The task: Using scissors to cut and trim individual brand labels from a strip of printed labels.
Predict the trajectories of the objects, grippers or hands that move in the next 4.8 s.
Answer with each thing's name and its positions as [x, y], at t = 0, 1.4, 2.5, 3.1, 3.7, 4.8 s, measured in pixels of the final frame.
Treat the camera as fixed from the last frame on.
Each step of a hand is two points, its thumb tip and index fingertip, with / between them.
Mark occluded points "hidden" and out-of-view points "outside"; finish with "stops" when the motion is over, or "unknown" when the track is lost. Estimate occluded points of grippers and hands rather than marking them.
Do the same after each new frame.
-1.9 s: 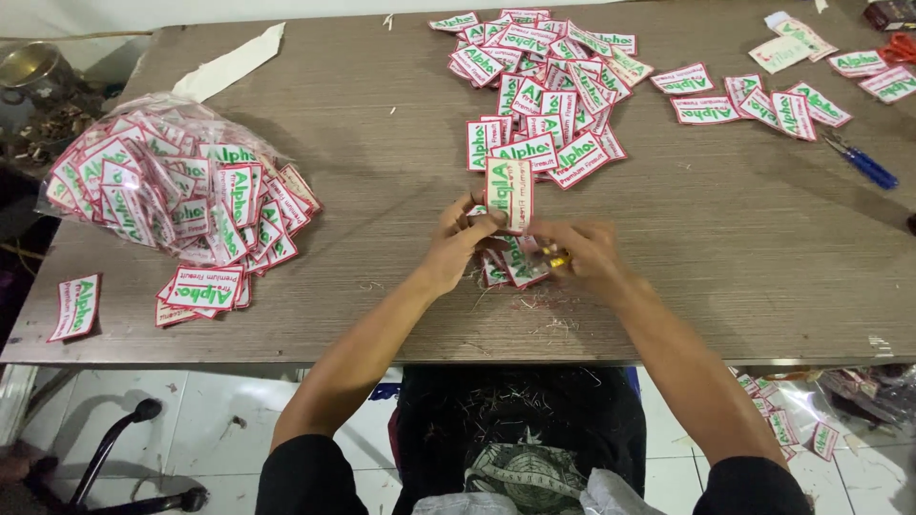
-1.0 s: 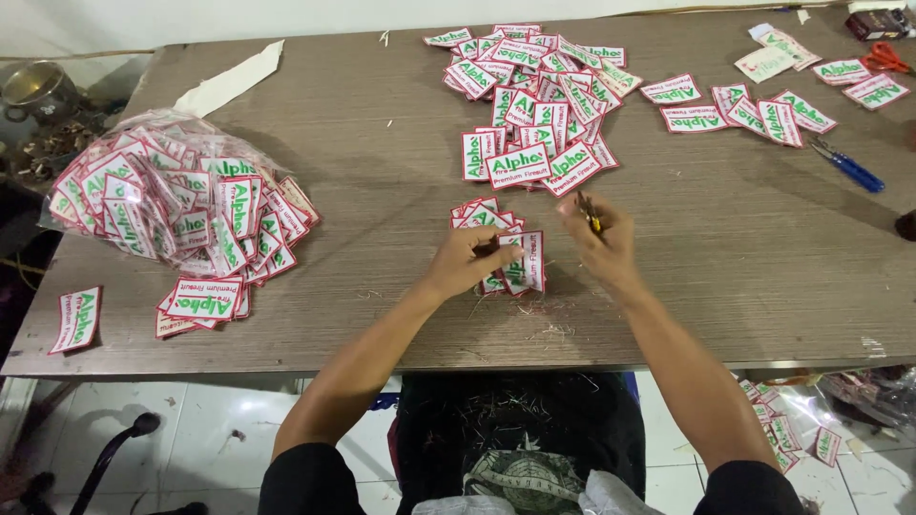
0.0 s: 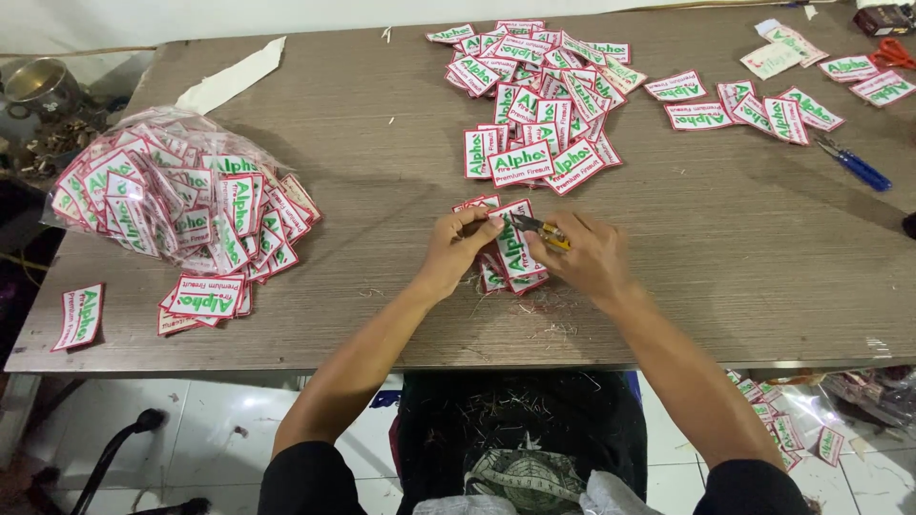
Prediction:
yellow-handled thread snips: [542, 230] [553, 222] [533, 224] [539, 221] [540, 228] [569, 218]
left hand: [502, 222]/[500, 218] [450, 194]/[455, 180] [503, 221]/[498, 212] [505, 218]/[499, 211] [510, 220]/[509, 212] [512, 227]/[510, 222]
right hand: [531, 235]/[552, 227] [536, 230]/[548, 244] [522, 227]/[538, 221] [522, 228]/[542, 224] [525, 232]/[542, 242] [545, 214]/[545, 216]

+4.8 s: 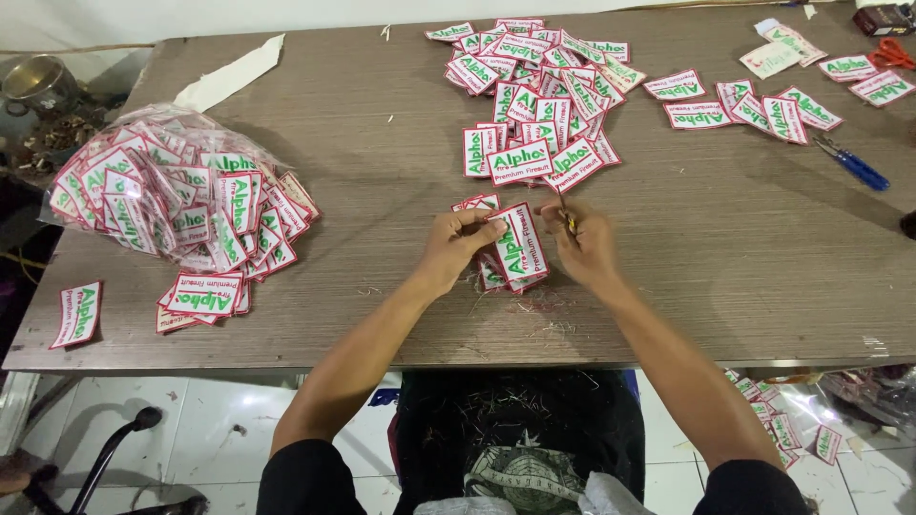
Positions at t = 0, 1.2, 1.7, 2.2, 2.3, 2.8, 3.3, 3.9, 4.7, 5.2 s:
red-bordered Alpha fabric label: [518, 242] [498, 226] [497, 229] [498, 225] [497, 223] [497, 224] [498, 224] [514, 235] [534, 210] [545, 201]
yellow-handled thread snips: [567, 216] [542, 220] [540, 225] [548, 225] [552, 225] [549, 232] [547, 228] [565, 224] [589, 211] [602, 206]
left hand: [510, 225]/[509, 220] [521, 231]/[516, 231] [516, 237]/[512, 233] [514, 233]/[510, 216] [511, 232]/[508, 214] [509, 234]/[504, 208] [509, 235]/[501, 210] [486, 204]/[503, 217] [469, 209]/[466, 174] [452, 186]/[471, 219]
right hand: [543, 212]/[544, 214] [528, 226]/[551, 211] [527, 233]/[546, 214] [533, 227]/[548, 220] [534, 232]/[552, 219] [525, 234]/[545, 226] [528, 233]/[543, 224] [539, 219]/[546, 223] [565, 196]/[565, 208] [576, 186]/[574, 201]

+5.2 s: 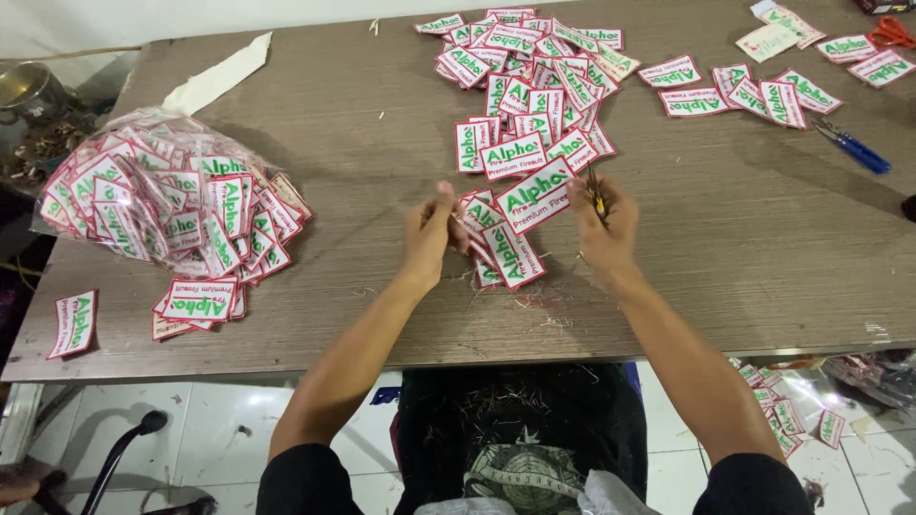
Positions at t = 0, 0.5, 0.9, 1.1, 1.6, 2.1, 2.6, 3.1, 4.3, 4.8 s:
red-bordered Alpha fabric label: [538, 196] [509, 208] [505, 199] [505, 200] [504, 200] [518, 197] [539, 184] [526, 196] stops
yellow-handled thread snips: [597, 199] [562, 214] [541, 216] [534, 219] [549, 220] [572, 200] [590, 190] [579, 197] [534, 211] [536, 216]
left hand: [444, 184]/[464, 216] [507, 219]/[506, 202] [493, 209]/[489, 197] [501, 221]/[494, 201] [504, 221]/[496, 198] [502, 221]/[498, 216] [500, 220]/[499, 218] [490, 213]/[489, 205] [491, 213]/[492, 207] [496, 217]/[496, 211]
right hand: [570, 180]/[568, 195] [544, 213]/[551, 203] [520, 222]/[545, 207] [515, 223]/[540, 212] [523, 220]/[537, 216] [534, 195]/[548, 215] [563, 180]/[572, 203] [567, 202]/[571, 194] [522, 217]/[534, 202] [520, 218]/[532, 203]

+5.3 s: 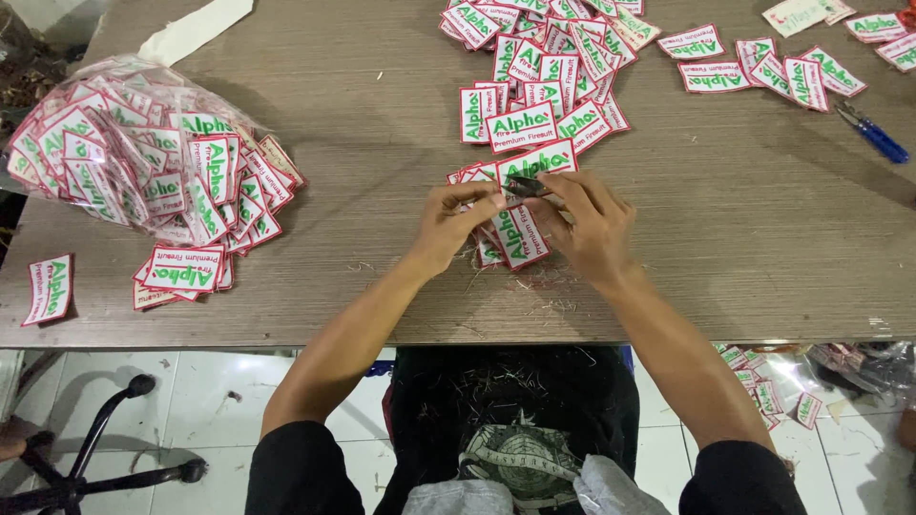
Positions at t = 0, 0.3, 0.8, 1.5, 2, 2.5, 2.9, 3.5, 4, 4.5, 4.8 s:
red-bordered Alpha fabric label: [537, 170] [537, 171] [533, 181] [530, 198] [532, 190] [541, 177] [521, 194] [524, 208] [521, 222] stops
yellow-handled thread snips: [538, 192] [534, 195] [529, 199] [580, 189] [581, 182] [597, 176] [570, 186] [549, 199] [553, 202] [563, 207] [561, 195]
left hand: [504, 195]/[506, 193] [506, 198]/[505, 197] [503, 202]/[505, 202] [496, 191]/[500, 188] [482, 168]/[488, 183] [484, 173]/[470, 146] [497, 189]/[489, 176] [500, 200]/[503, 195] [499, 199]/[505, 198] [503, 203]/[509, 201] [510, 206]/[512, 187]
right hand: [531, 195]/[540, 177] [528, 199]/[539, 183] [524, 203]/[533, 193] [551, 181]/[555, 195] [558, 174]/[558, 192] [569, 165]/[566, 190] [554, 190]/[567, 182] [528, 203]/[556, 197] [528, 205]/[558, 201] [534, 198]/[558, 201] [535, 198]/[542, 201]

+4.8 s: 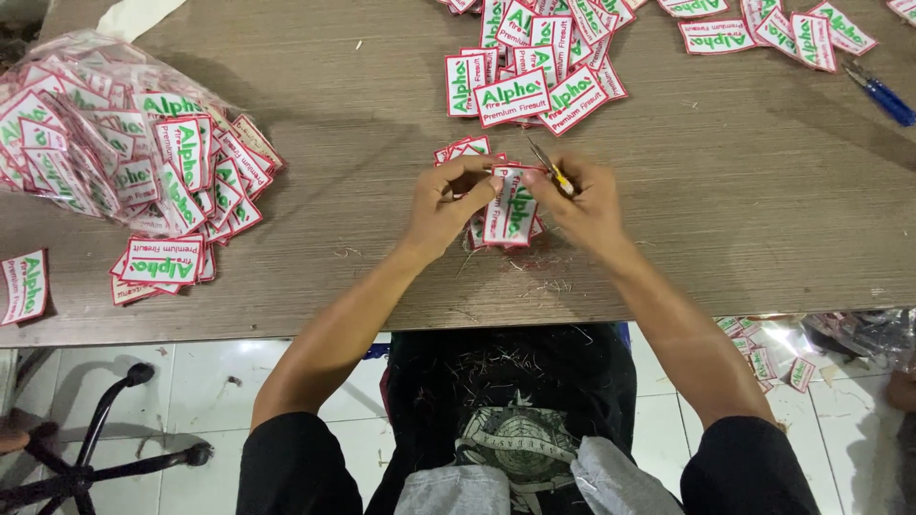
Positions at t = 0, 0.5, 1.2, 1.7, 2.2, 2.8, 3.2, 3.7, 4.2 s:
red-bordered Alpha fabric label: [511, 206] [512, 207] [521, 200] [516, 182] [520, 182] [522, 192] [516, 196] [510, 220] [509, 248]
yellow-handled thread snips: [554, 170] [553, 175] [552, 169] [529, 171] [526, 173] [566, 167] [561, 172] [543, 180] [563, 234]
left hand: [500, 184]/[501, 164] [486, 174]/[506, 167] [507, 184]/[490, 150] [495, 170]/[472, 130] [497, 171]/[470, 125] [406, 133]/[451, 162] [487, 158]/[497, 163] [509, 195]/[509, 179] [503, 223]/[499, 197]
right hand: [527, 174]/[535, 177] [528, 175]/[531, 183] [536, 172]/[541, 178] [520, 182]/[540, 175] [521, 181]/[538, 189] [547, 164]/[550, 183] [540, 168]/[543, 189] [515, 197]/[529, 195] [555, 248]/[564, 225]

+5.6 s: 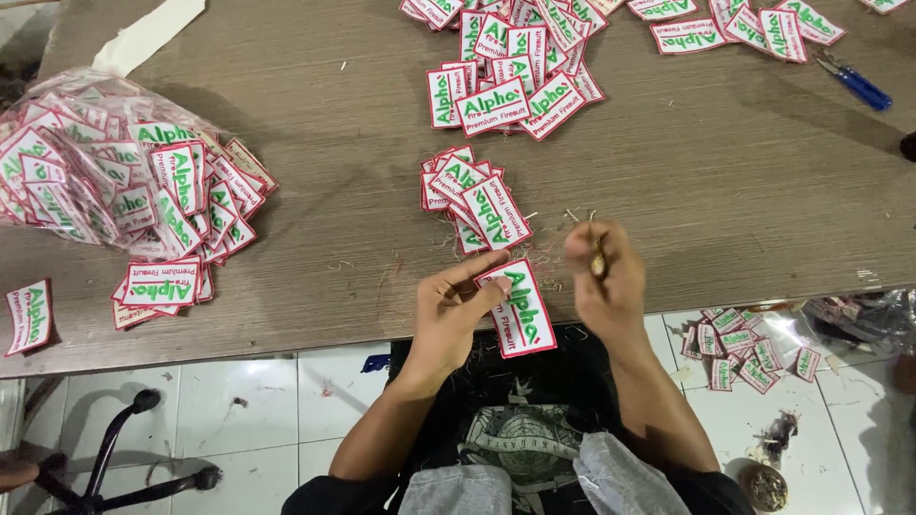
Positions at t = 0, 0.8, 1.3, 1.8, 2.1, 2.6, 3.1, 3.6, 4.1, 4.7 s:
red-bordered Alpha fabric label: [517, 308] [524, 316] [519, 306] [521, 302] [496, 284] [480, 260] [483, 319] [493, 315] [505, 322] [498, 309]
yellow-handled thread snips: [597, 255] [550, 287] [565, 291] [565, 286] [561, 292] [551, 303] [546, 308] [521, 291] [517, 291] [551, 301]
left hand: [517, 280]/[508, 246] [524, 284]/[511, 242] [497, 269]/[492, 253] [408, 227]/[423, 217] [502, 277]/[496, 277] [475, 255]/[474, 254] [504, 320]/[478, 238] [498, 283]/[488, 271] [500, 286]/[496, 275] [479, 262]/[483, 260]
right hand: [568, 240]/[564, 239] [550, 273]/[534, 268] [532, 301]/[544, 291] [533, 295]/[543, 292] [527, 300]/[537, 290] [496, 326]/[539, 309] [522, 318]/[524, 302] [528, 290]/[514, 314] [529, 294]/[516, 310] [528, 304]/[534, 323]

